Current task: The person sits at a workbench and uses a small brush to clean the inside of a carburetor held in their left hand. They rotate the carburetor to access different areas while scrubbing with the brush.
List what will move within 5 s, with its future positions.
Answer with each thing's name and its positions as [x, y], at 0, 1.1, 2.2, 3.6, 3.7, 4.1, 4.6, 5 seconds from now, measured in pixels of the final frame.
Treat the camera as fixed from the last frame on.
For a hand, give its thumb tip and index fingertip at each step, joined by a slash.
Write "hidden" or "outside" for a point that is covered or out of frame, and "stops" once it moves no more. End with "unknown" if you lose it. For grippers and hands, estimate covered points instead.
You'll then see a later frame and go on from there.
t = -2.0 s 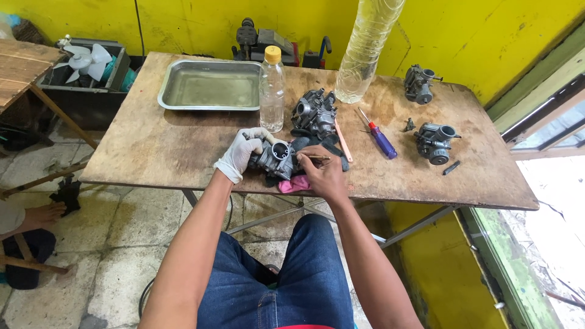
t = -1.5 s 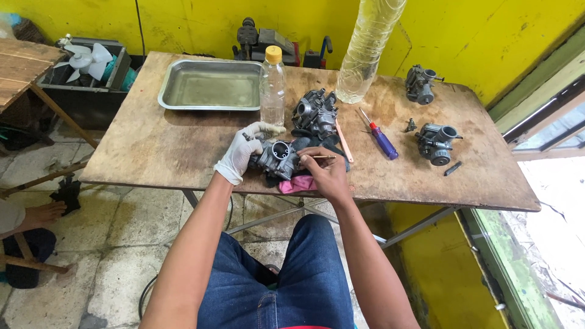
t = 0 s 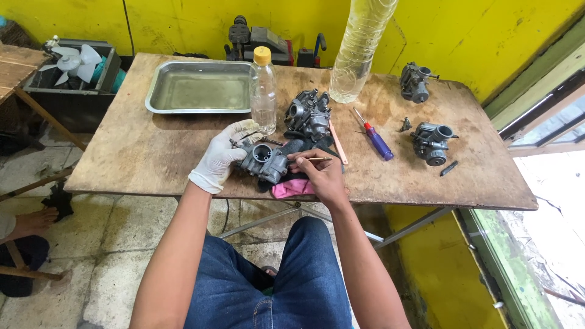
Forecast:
small thin brush: [313, 159] [313, 161] [315, 163] [307, 171] [307, 171] [306, 171] [306, 185] [302, 191]
left hand: [252, 157]/[252, 119] [247, 148]/[257, 128] [263, 140]/[269, 124] [262, 140]/[268, 129] stops
right hand: [296, 159]/[295, 158] [294, 162]/[293, 161] [297, 163]/[295, 161] [289, 173]/[288, 173] [288, 172]/[287, 172] [289, 172]/[287, 173] [289, 177]/[289, 178] [284, 181]/[286, 182]

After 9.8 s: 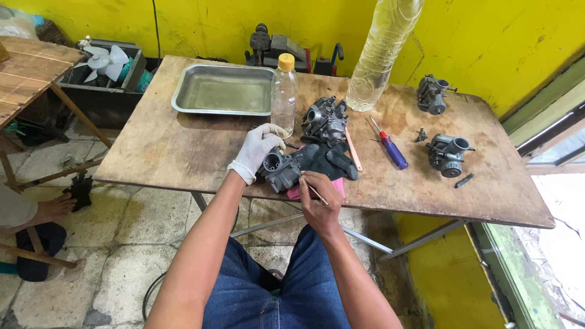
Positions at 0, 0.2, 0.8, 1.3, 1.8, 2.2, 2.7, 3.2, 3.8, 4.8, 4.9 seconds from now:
small thin brush: [315, 192] [315, 191] [313, 193] [313, 193] [313, 193] [314, 191] [313, 192] [312, 191] [309, 189] [305, 184] [306, 183]

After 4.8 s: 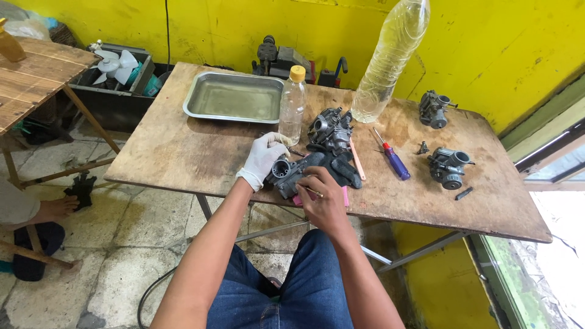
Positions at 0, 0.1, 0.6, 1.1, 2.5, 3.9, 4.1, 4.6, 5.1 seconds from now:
grey metal carburetor: [286, 177] [287, 177] [287, 178] [287, 176] [287, 177] [293, 160] stops
small thin brush: [312, 191] [313, 190] [311, 188] [310, 185] [319, 213] [330, 168] [329, 169] stops
left hand: [285, 150]/[290, 144] [285, 150]/[290, 144] [286, 150]/[290, 144] [287, 150]/[291, 143] [283, 148]/[286, 144] [290, 162]/[283, 150] [292, 166]/[283, 151] stops
right hand: [299, 185]/[297, 185] [299, 183]/[297, 182] [296, 186]/[294, 184] [295, 188]/[294, 185] [299, 207]/[297, 202] [317, 163]/[317, 160] stops

